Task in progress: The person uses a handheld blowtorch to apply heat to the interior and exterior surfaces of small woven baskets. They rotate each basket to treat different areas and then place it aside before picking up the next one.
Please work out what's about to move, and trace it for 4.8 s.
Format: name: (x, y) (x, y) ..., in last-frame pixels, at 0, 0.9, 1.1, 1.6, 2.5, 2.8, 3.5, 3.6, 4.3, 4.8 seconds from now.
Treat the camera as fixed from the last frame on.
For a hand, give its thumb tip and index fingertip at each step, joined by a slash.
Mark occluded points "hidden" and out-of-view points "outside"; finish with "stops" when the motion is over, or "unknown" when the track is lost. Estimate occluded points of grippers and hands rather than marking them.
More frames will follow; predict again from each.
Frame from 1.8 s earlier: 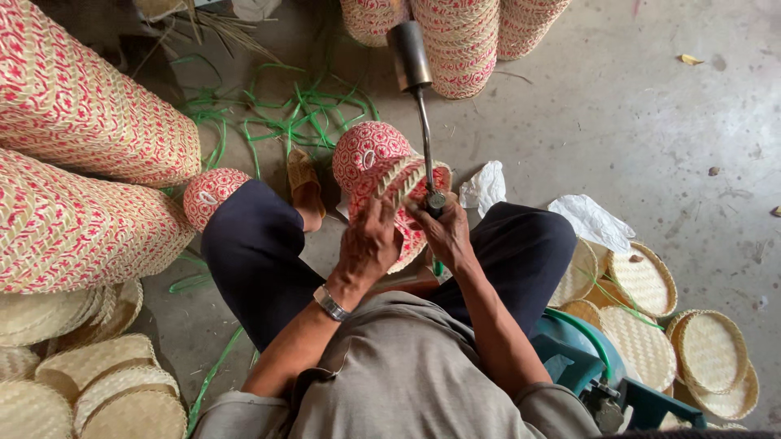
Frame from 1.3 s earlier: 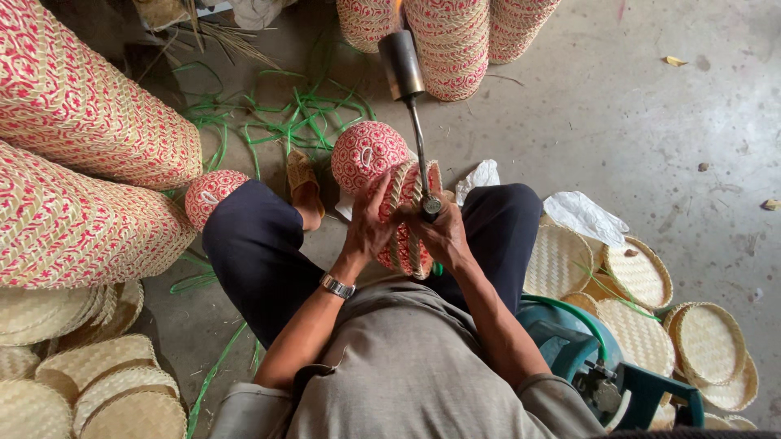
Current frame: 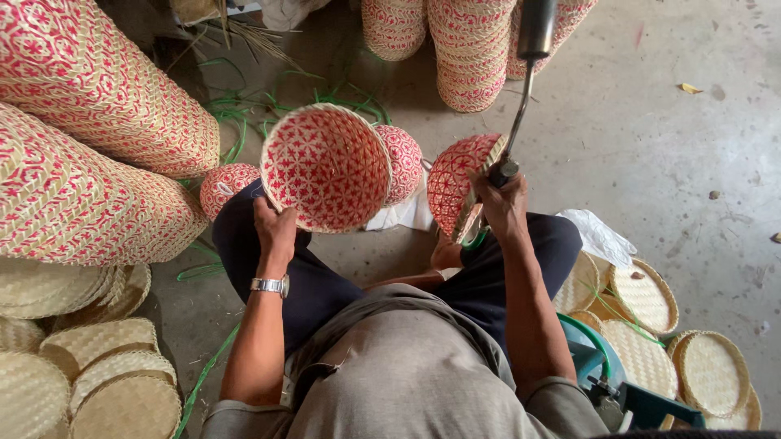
blowtorch with green hose: (524, 104) (395, 179) (408, 161) (422, 135) (410, 112) (414, 131) (421, 143) (409, 166) (398, 156) (376, 157)
red patterned woven basket with loop: (325, 168) (274, 86) (273, 88) (294, 97) (338, 121) (342, 115) (329, 111) (330, 111) (355, 127) (350, 146)
red patterned woven basket: (464, 187) (414, 242) stops
left hand: (296, 208)/(287, 197) (273, 149)/(260, 135) (269, 148)/(259, 137) (276, 159)/(269, 153) (301, 162)/(300, 146) (306, 163)/(304, 145) (301, 162)/(292, 141) (300, 161)/(290, 139) (309, 166)/(315, 155) (305, 156)/(304, 151)
right hand: (471, 173)/(479, 185) (436, 224)/(449, 220) (442, 214)/(455, 210) (457, 189)/(473, 193) (446, 173)/(460, 178) (439, 180)/(460, 184) (444, 188)/(465, 188) (436, 200)/(456, 200) (428, 196)/(446, 196) (428, 203)/(441, 198)

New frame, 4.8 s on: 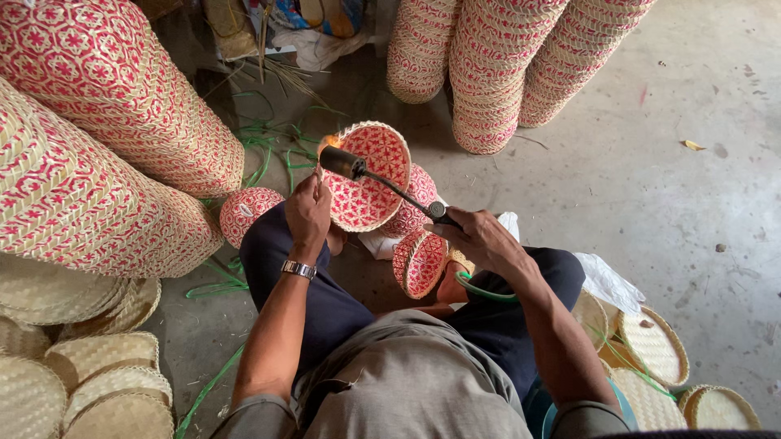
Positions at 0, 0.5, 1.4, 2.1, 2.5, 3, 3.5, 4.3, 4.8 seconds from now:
blowtorch with green hose: (389, 184) (419, 173) (475, 100) (426, 122) (425, 179) (412, 175) (403, 177) (410, 197) (421, 186)
red patterned woven basket with loop: (365, 177) (365, 191) (392, 158) (413, 234) (387, 195) (371, 181) (366, 165) (338, 138) (314, 130)
left hand: (323, 182)/(322, 178) (322, 185)/(319, 176) (358, 208)/(350, 204) (379, 210)/(376, 188) (344, 209)/(340, 209) (349, 219)/(341, 205) (352, 220)/(342, 199) (323, 190)/(307, 178) (306, 185)/(293, 174)
right hand: (435, 228)/(447, 226) (443, 220)/(460, 221) (445, 174)/(454, 181) (446, 193)/(461, 184) (460, 217)/(466, 212) (439, 222)/(448, 220) (433, 218)/(446, 219) (439, 232)/(446, 230) (456, 223)/(463, 222)

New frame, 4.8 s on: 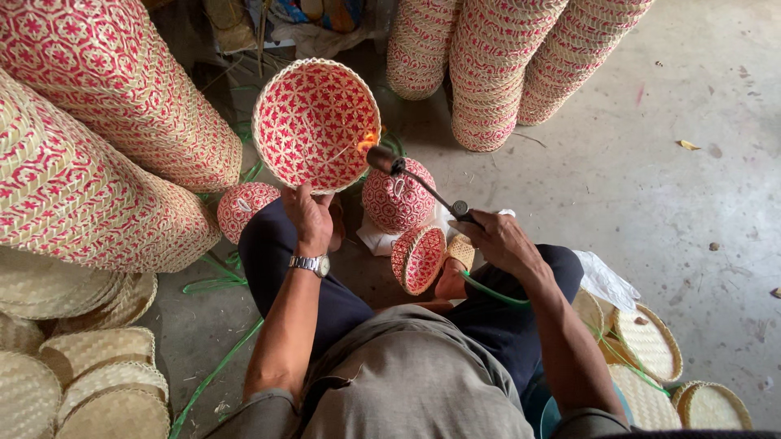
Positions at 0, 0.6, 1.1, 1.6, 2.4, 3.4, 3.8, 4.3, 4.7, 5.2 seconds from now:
blowtorch with green hose: (423, 184) (444, 171) (447, 168) (433, 191) (478, 154) (457, 178) (458, 163) (458, 175) (436, 188) (439, 176)
red patterned woven basket with loop: (316, 126) (333, 133) (348, 144) (364, 155) (381, 199) (324, 142) (322, 140) (322, 137) (320, 118) (312, 110)
left hand: (307, 181)/(294, 170) (302, 174)/(295, 176) (307, 172)/(312, 171) (318, 170)/(295, 143) (362, 219)/(355, 210) (264, 155)/(277, 142) (255, 157)/(273, 146) (261, 160)/(280, 145) (269, 146)/(283, 127) (264, 140)/(282, 118)
right hand: (458, 223)/(464, 221) (475, 213)/(479, 215) (474, 206)/(483, 214) (453, 224)/(462, 225) (488, 206)/(494, 229) (488, 220)/(495, 242) (498, 212)/(502, 234) (495, 215)/(496, 237) (479, 224)/(484, 245) (472, 221)/(472, 234)

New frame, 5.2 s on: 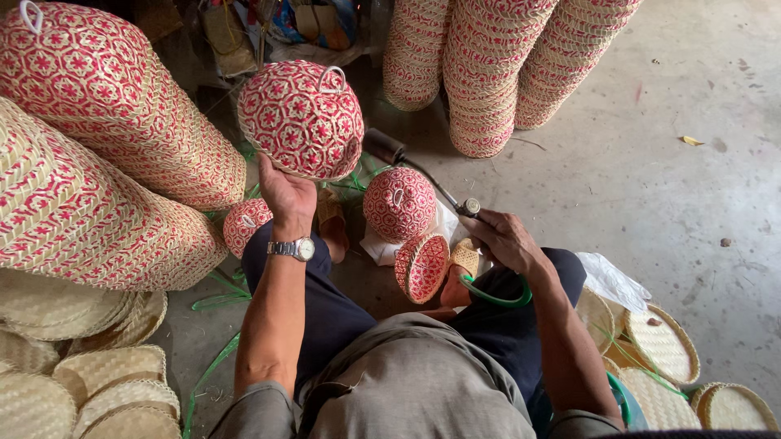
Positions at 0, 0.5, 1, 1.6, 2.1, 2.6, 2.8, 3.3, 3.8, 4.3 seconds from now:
blowtorch with green hose: (428, 178) (429, 180) (414, 198) (419, 174) (435, 149) (435, 161) (445, 141) (450, 158) (455, 134) (426, 181)
red patterned woven basket with loop: (300, 121) (303, 115) (298, 111) (330, 135) (333, 159) (319, 152) (318, 159) (314, 146) (324, 140) (308, 129)
left hand: (255, 153)/(271, 131) (253, 152)/(264, 134) (251, 149)/(258, 128) (284, 166)/(298, 159) (285, 169)/(290, 181) (260, 160)/(268, 175) (257, 161)/(265, 172) (246, 169)/(259, 155) (265, 166)/(271, 160) (261, 156)/(268, 142)
right hand: (464, 221)/(465, 234) (464, 220)/(466, 236) (463, 229)/(467, 244) (465, 222)/(459, 222) (486, 191)/(495, 213) (488, 195)/(497, 217) (495, 182)/(507, 207) (505, 197)/(513, 222) (496, 174)/(504, 200) (476, 206)/(482, 222)

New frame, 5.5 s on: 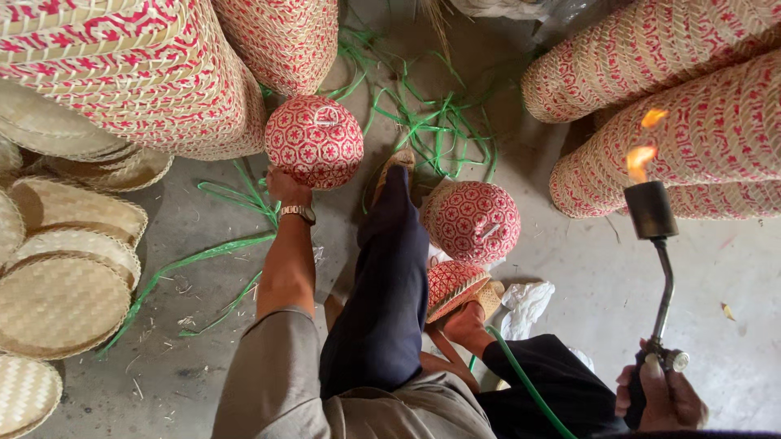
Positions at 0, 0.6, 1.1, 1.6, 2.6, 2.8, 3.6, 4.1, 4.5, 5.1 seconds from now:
blowtorch with green hose: (669, 280) (645, 248) (625, 256) (608, 261) (597, 262) (609, 262) (646, 290) (645, 332) (603, 342) (599, 344)
red patterned woven basket with loop: (314, 141) (318, 135) (320, 134) (320, 132) (343, 143) stops
red patterned woven basket with loop: (475, 222) (475, 222) (475, 222) (475, 222) (475, 222) (475, 222) (466, 204) (508, 141) (504, 115) (499, 93)
left hand: (268, 168)/(278, 159) (339, 157)/(310, 127) (325, 131)/(317, 126) (314, 121)/(316, 114) (394, 127)/(390, 96) (473, 177)/(469, 161) (520, 199)/(513, 195) (499, 168)/(497, 178) (478, 153)/(482, 164) (466, 137)/(467, 150)
right hand: (650, 363)/(641, 348) (632, 331)/(625, 317) (614, 329)/(608, 318) (604, 331)/(598, 319) (587, 326)/(576, 329) (595, 325)/(583, 333) (623, 344)/(605, 354) (620, 402)/(599, 398) (595, 415)/(579, 416) (594, 413)/(577, 419)

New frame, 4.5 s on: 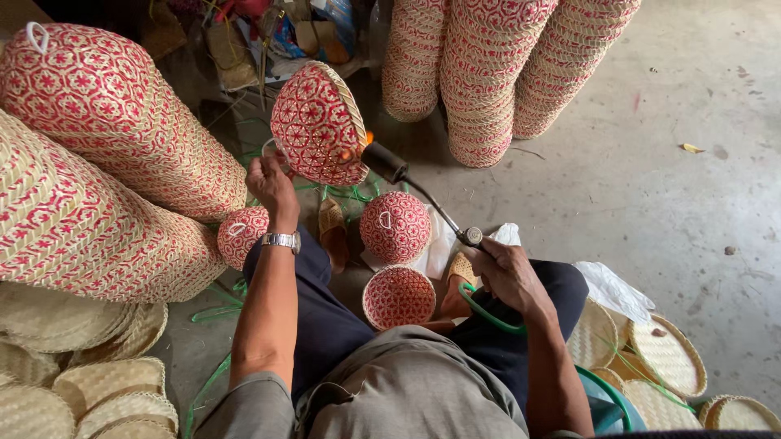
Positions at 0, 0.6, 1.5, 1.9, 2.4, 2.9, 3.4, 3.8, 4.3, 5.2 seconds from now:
blowtorch with green hose: (428, 198) (424, 201) (427, 193) (428, 191) (433, 174) (439, 157) (442, 156) (445, 159) (429, 157) (420, 170)
red patterned woven basket with loop: (318, 124) (301, 116) (277, 101) (287, 114) (292, 130) (312, 148) (329, 165) (336, 175) (339, 180) (318, 149)
left hand: (269, 153)/(281, 158) (254, 150)/(265, 157) (239, 145)/(252, 140) (236, 139)/(251, 124) (261, 150)/(261, 133) (273, 164)/(280, 153) (284, 172)/(292, 170) (290, 178)/(301, 176) (296, 178)/(307, 182) (265, 158)/(266, 176)
right hand: (468, 252)/(470, 265) (463, 251)/(468, 268) (470, 239)/(476, 260) (472, 231)/(472, 248) (473, 216)/(482, 240) (476, 204)/(491, 233) (478, 199)/(489, 227) (478, 196)/(490, 224) (478, 198)/(494, 227) (470, 217)/(470, 217)

